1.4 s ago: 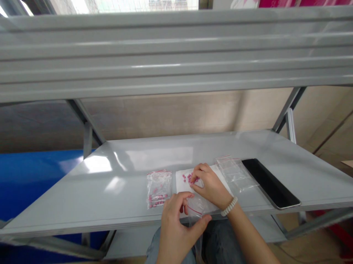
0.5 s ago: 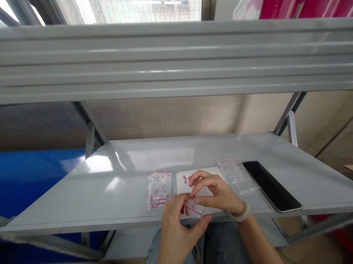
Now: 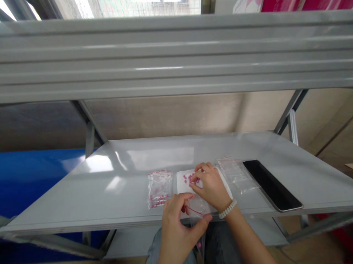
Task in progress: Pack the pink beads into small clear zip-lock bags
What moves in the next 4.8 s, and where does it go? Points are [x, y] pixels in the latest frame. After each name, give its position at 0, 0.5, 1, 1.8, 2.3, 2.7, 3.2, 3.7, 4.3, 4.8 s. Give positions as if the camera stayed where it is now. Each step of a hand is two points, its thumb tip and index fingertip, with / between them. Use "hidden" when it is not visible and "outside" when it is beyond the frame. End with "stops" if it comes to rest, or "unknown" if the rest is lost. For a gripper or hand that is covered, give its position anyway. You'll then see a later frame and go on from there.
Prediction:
small clear zip-lock bag: [198, 210] [196, 210] [197, 208] [197, 208] [196, 208] [197, 208] [196, 210] [188, 210] [193, 216] [198, 222]
left hand: [201, 213]/[195, 201] [200, 211]/[193, 199] [199, 211]/[194, 199] [199, 211]/[194, 200] [200, 210]/[193, 199] [199, 211]/[194, 200] [200, 209]/[193, 199] [194, 207]/[181, 198] [181, 205]/[185, 205] [190, 207]/[196, 212]
right hand: [192, 183]/[192, 184] [193, 195]/[194, 195] [196, 182]/[192, 183] [194, 183]/[192, 183] [197, 178]/[195, 178] [197, 180]/[199, 182] [193, 197]/[194, 197] [196, 203]/[197, 204] [198, 199]/[198, 187] [196, 207]/[196, 211]

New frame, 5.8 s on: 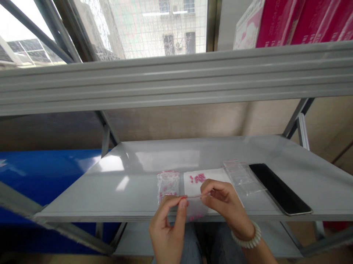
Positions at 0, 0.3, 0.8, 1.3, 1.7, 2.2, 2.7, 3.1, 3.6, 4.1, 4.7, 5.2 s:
small clear zip-lock bag: [195, 208] [186, 208] [165, 193] [170, 187] stops
small clear zip-lock bag: [243, 178] [243, 178] [243, 178] [243, 178] [243, 178] [233, 166] [221, 177] [207, 175] [200, 176] [203, 179] [202, 178] [206, 180]
left hand: [184, 201]/[187, 204] [174, 201]/[176, 203] [160, 179]/[163, 182] [160, 170]/[160, 169] [186, 172]/[187, 166] [233, 175]/[235, 176] [206, 163]/[210, 162] [195, 166]/[192, 161] [195, 170]/[194, 170] [210, 177]/[207, 191] [204, 179]/[205, 190] [201, 180]/[201, 190]
right hand: [199, 194]/[204, 200] [193, 195]/[197, 197] [180, 175]/[181, 181] [182, 172]/[179, 174] [210, 168]/[206, 171] [239, 170]/[232, 165] [243, 162]/[234, 173] [216, 175]/[214, 178] [207, 178]/[211, 185] [207, 186]/[210, 191] [205, 183]/[208, 188] [208, 182]/[216, 194]

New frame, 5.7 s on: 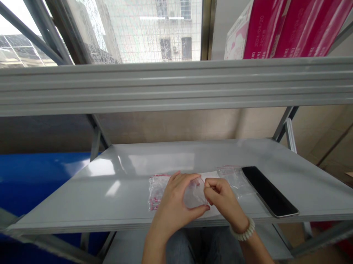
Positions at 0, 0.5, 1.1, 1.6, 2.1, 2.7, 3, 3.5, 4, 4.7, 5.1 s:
small clear zip-lock bag: [195, 194] [194, 215] [193, 210] [192, 209] [192, 209] [192, 209] [192, 209] [191, 211] [190, 208] [186, 210] [193, 199]
left hand: [206, 207]/[203, 178] [202, 214]/[194, 202] [200, 208]/[190, 198] [200, 207]/[191, 200] [199, 207]/[191, 200] [199, 206]/[191, 200] [199, 207]/[191, 200] [198, 205]/[190, 198] [196, 201]/[189, 195] [194, 205]/[185, 193] [200, 207]/[185, 188]
right hand: [205, 191]/[212, 199] [201, 181]/[200, 183] [196, 191]/[193, 192] [201, 184]/[197, 184] [197, 183]/[196, 185] [201, 183]/[198, 184] [198, 185]/[197, 187] [189, 196]/[191, 200] [196, 186]/[195, 188] [187, 213]/[190, 207] [198, 185]/[201, 181]

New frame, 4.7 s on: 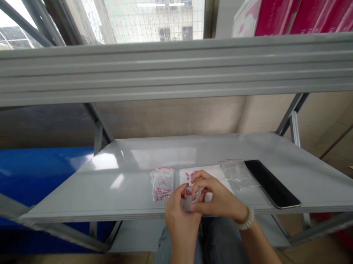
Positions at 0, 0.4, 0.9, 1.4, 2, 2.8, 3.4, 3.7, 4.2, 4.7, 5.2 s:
small clear zip-lock bag: [189, 201] [196, 189] [198, 200] [205, 210] [207, 210] [205, 206] [200, 204] [199, 214] [178, 219] [156, 187] [161, 179]
left hand: [196, 196]/[187, 185] [202, 198]/[187, 180] [186, 200]/[186, 198] [196, 204]/[199, 207] [197, 204]/[200, 209] [195, 200]/[194, 205] [185, 198]/[184, 201] [194, 202]/[194, 199] [176, 196]/[176, 201] [157, 165]/[155, 161] [151, 165]/[152, 159]
right hand: [190, 203]/[193, 198] [200, 177]/[203, 173] [201, 194]/[200, 180] [200, 206]/[202, 206] [203, 204]/[205, 206] [204, 195]/[207, 200] [202, 193]/[206, 197] [196, 202]/[197, 206] [184, 194]/[180, 202] [166, 162]/[165, 164] [183, 164]/[178, 162]

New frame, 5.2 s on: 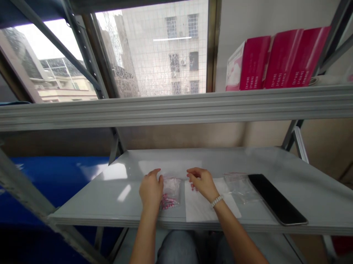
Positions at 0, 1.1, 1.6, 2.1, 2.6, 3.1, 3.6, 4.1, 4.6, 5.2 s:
small clear zip-lock bag: [242, 188] [231, 184] [216, 178] [203, 185] [199, 188] [200, 188] [199, 191] [196, 192] [195, 198] [204, 213]
left hand: [161, 175]/[162, 169] [226, 188]/[231, 188] [205, 171]/[206, 172] [192, 175]/[188, 169] [187, 177]/[186, 176] [207, 189]/[202, 205] [200, 192]/[200, 203] [193, 194]/[192, 195] [200, 201]/[198, 186] [210, 215]/[204, 203]
right hand: [189, 175]/[185, 173] [234, 178]/[227, 181] [233, 167]/[228, 174] [214, 191]/[213, 191] [208, 195]/[212, 196] [198, 203]/[202, 202] [199, 191]/[206, 200] [205, 193]/[210, 199] [206, 190]/[212, 199] [192, 179]/[194, 182]

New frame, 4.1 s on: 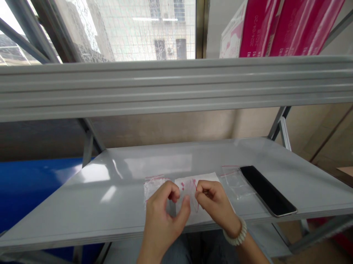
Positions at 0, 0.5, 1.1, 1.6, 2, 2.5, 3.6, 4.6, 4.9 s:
small clear zip-lock bag: [187, 197] [186, 204] [197, 219] [190, 214] stops
left hand: [184, 200]/[182, 202] [192, 206]/[189, 188] [203, 220]/[197, 208] [196, 213]/[192, 204] [195, 211]/[191, 203] [197, 214]/[194, 205] stops
right hand: [197, 195]/[203, 203] [198, 192]/[206, 202] [183, 178]/[184, 181] [183, 178]/[184, 180] [190, 187]/[188, 189] [185, 185]/[181, 186] [188, 190]/[183, 190] [190, 184]/[186, 183] [190, 188]/[185, 192]

